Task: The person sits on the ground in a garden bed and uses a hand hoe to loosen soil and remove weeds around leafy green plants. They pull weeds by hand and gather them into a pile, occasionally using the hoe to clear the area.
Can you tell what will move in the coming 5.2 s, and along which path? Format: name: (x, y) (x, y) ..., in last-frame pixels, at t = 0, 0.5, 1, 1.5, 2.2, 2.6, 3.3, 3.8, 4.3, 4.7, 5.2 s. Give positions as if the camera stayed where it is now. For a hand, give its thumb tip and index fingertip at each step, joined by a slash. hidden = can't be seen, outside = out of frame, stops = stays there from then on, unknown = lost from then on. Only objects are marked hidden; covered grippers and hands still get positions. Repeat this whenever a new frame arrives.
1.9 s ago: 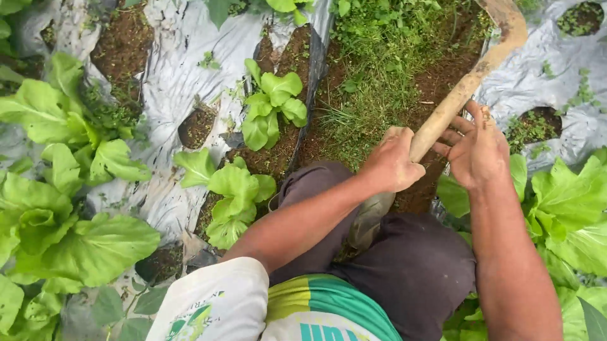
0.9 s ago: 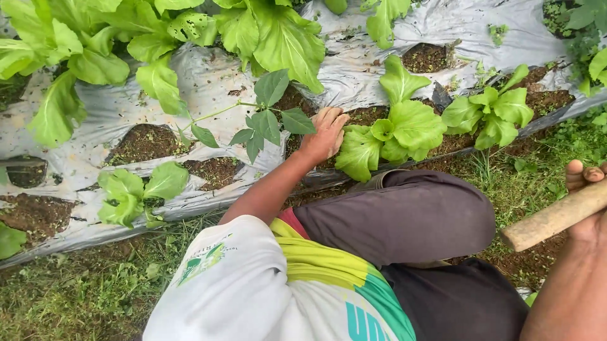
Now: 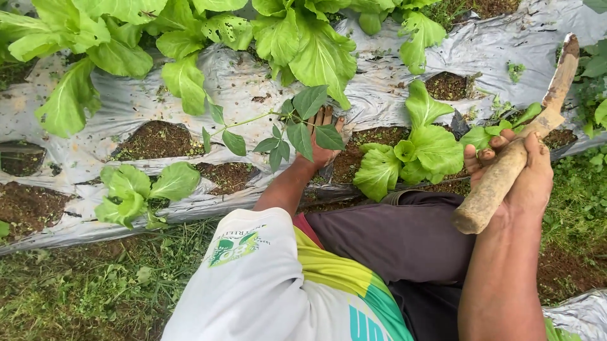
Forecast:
wooden-handled sickle: (520, 150) (504, 178) (528, 153) (503, 155) (493, 155) (471, 148) (463, 152) (466, 152) stops
left hand: (346, 142)/(343, 117) (335, 139)/(339, 118) (336, 142)/(342, 119) (346, 143)/(352, 125) (365, 37)/(374, 38) (324, 43)/(336, 32) (336, 49)/(334, 42) (336, 47)/(332, 42) (337, 52)/(336, 53) (340, 21)/(345, 41) (358, 49)/(373, 38)
right hand: (530, 135)/(507, 135) (502, 170)/(503, 169) (529, 147)/(519, 141) (510, 149)/(498, 146) (496, 146)/(488, 142) (466, 145)/(462, 142) (463, 148)/(455, 142) (464, 148)/(456, 143) (465, 147)/(457, 142) (468, 145)/(461, 138) (467, 145)/(460, 137)

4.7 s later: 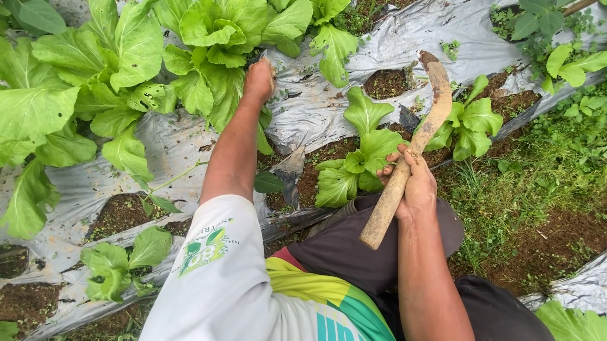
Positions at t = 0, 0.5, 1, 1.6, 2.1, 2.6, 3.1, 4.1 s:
handful of small green weeds: hidden (306, 69) (293, 56) hidden hidden (242, 49) (248, 52) hidden
left hand: (263, 60)/(273, 76) (290, 78)/(302, 63) (287, 53)/(293, 56) (233, 48)/(239, 47) (234, 61)/(250, 46) (237, 53)/(242, 48) (254, 53)/(245, 44) (230, 60)/(239, 53)

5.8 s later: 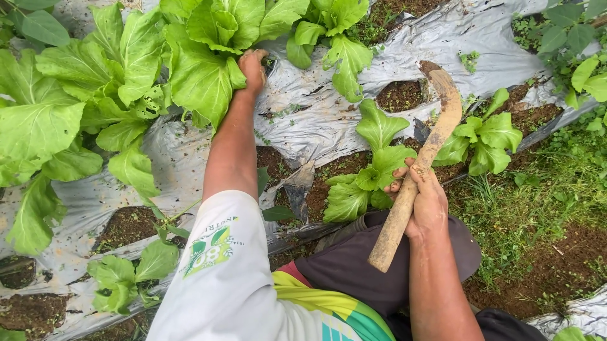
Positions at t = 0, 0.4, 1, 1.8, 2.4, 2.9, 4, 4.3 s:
wooden-handled sickle: (417, 171) (416, 170) (416, 168) (415, 164) (404, 155) (363, 140) (371, 139) (366, 139)
left hand: (266, 55)/(266, 51) (266, 54)/(259, 56) (261, 54)/(262, 56) (264, 62)/(266, 51) (259, 49)/(256, 42) (248, 44)/(240, 44) (243, 36)/(254, 38) (254, 51)/(262, 50)
right hand: (412, 169)/(407, 161) (409, 170)/(404, 162) (409, 171)/(404, 161) (408, 164)/(404, 157) (396, 157)/(392, 150) (351, 151)/(351, 145) (358, 150)/(359, 143) (353, 150)/(354, 144)

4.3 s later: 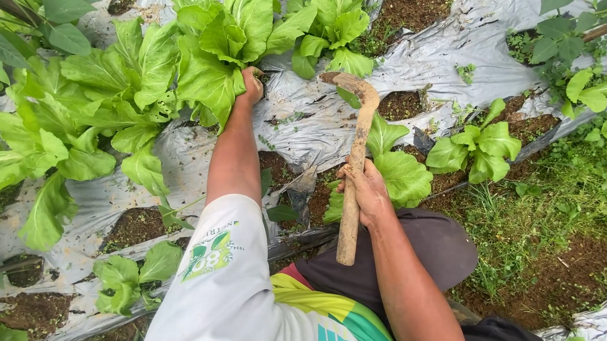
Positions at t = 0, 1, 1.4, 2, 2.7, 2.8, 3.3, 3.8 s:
handful of small green weeds: (259, 75) (255, 80) (253, 80) (262, 91) (295, 114) (297, 113) (270, 112) (281, 120)
left hand: (256, 70)/(263, 69) (273, 78)/(269, 74) (234, 68)/(247, 72) (274, 98)/(273, 95) (297, 120)/(296, 109) (299, 118)/(297, 111) (272, 116)/(272, 111) (283, 108)/(274, 113)

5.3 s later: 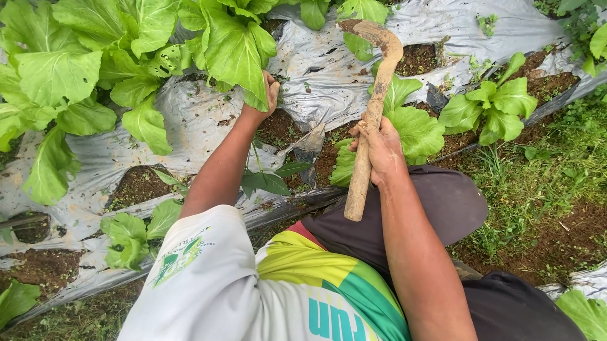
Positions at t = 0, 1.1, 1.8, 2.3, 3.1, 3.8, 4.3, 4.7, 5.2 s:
wooden-handled sickle: (375, 109) (375, 109) (378, 111) (376, 110) (379, 110) (386, 113) (385, 114) (405, 113) (551, 159)
handful of small green weeds: hidden (297, 86) (297, 110) (291, 118) (283, 130) hidden hidden (346, 111) (468, 123)
left hand: (281, 84)/(277, 79) (292, 96)/(300, 85) (292, 115)/(300, 110) (277, 141)/(281, 131) (285, 139)/(286, 131) (323, 140)/(339, 133) (339, 136)/(336, 138) (351, 118)/(352, 116) (473, 137)/(482, 120)
right hand: (359, 123)/(364, 117) (361, 123)/(364, 116) (363, 125)/(366, 119) (363, 124)/(366, 118) (365, 124)/(368, 118) (372, 126)/(375, 121) (371, 126)/(373, 120) (391, 127)/(391, 120) (524, 164)/(529, 152)

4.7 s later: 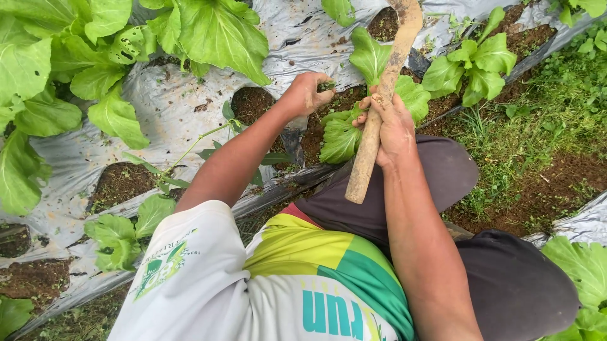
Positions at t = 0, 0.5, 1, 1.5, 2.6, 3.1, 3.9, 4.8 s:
wooden-handled sickle: (387, 81) (533, 113) (606, 179) (561, 174) (576, 186) (566, 173) (569, 166) (576, 175)
handful of small green weeds: (326, 86) (450, 86) hidden hidden hidden hidden hidden hidden
left hand: (331, 92)/(333, 91) (456, 99)/(463, 82) (491, 159)/(508, 154) (559, 155)/(547, 147) (594, 202)/(582, 167) (580, 188)/(566, 159) (581, 183)/(573, 159) (585, 195)/(575, 168)
right hand: (373, 98)/(373, 90) (508, 121)/(512, 109) (573, 176)/(581, 172) (531, 175)/(544, 168) outside outside (377, 265)/(371, 255) (521, 252)/(549, 235)

